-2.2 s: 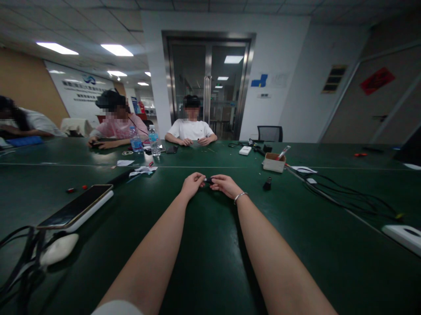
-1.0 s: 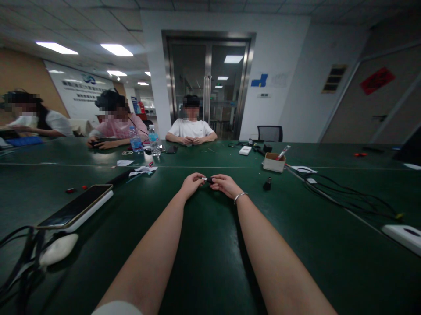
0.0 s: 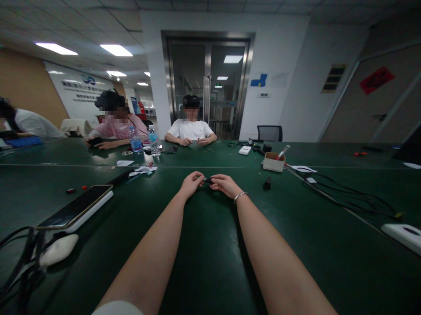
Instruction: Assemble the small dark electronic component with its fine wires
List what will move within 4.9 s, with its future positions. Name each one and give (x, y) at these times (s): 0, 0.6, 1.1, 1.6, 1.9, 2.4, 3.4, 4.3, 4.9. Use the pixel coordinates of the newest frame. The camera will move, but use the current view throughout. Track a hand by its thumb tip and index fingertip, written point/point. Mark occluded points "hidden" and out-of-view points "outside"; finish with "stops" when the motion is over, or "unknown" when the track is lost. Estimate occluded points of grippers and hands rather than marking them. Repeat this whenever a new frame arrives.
small black electronic component with fine wires: (209, 181) (208, 181) (208, 181) (208, 181) (208, 181) (209, 181) (207, 183) (127, 188) (122, 194)
small black electronic component with fine wires: (266, 186) (266, 186) (266, 186) (266, 186) (266, 186) (266, 186) (266, 186) (261, 185) (213, 181)
left hand: (205, 176)/(204, 177) (205, 177)/(204, 177) (206, 178)/(204, 177) (206, 179)/(204, 179) (206, 177)/(205, 178) (206, 178)/(205, 178) (206, 175)/(206, 177) (131, 180)/(131, 183) (123, 184)/(121, 187)
right hand: (211, 180)/(211, 178) (212, 180)/(212, 178) (211, 180)/(211, 178) (211, 180)/(212, 178) (211, 180)/(211, 178) (212, 181)/(211, 178) (203, 191)/(207, 185) (254, 181)/(256, 176) (209, 184)/(210, 182)

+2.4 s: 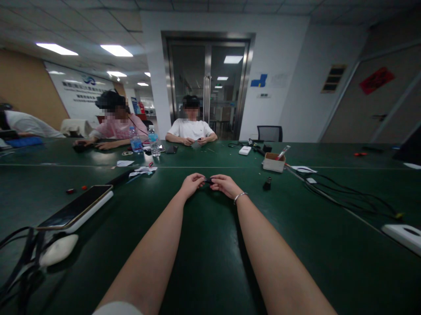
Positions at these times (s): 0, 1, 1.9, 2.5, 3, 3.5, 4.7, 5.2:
small black electronic component with fine wires: (209, 181) (207, 184) (127, 188) (122, 194) stops
small black electronic component with fine wires: (267, 186) (267, 186) (261, 185) (213, 181) (212, 182) (212, 179) (209, 177) (209, 176)
left hand: (206, 178)/(205, 179) (206, 175)/(206, 177) (131, 180)/(131, 183) (123, 184)/(121, 187) (131, 183)/(125, 179) (211, 178)/(212, 175) (205, 174)/(205, 182) (206, 176)/(206, 179)
right hand: (212, 181)/(211, 178) (203, 191)/(207, 185) (254, 181)/(256, 176) (209, 184)/(210, 182) (208, 187)/(209, 184) (206, 185)/(208, 182) (213, 179)/(212, 175) (212, 178)/(212, 175)

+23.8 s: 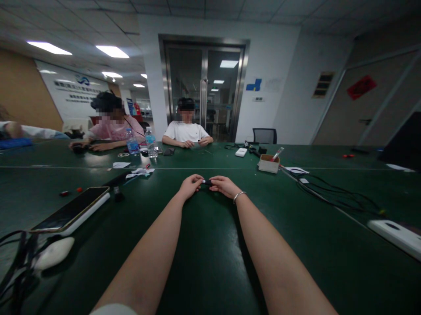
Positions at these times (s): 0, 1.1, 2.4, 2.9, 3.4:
small black electronic component with fine wires: (207, 182) (207, 182) (216, 177) (218, 180) (215, 181)
left hand: (204, 180)/(203, 180) (204, 180)/(204, 183) (214, 233)/(225, 212) unknown

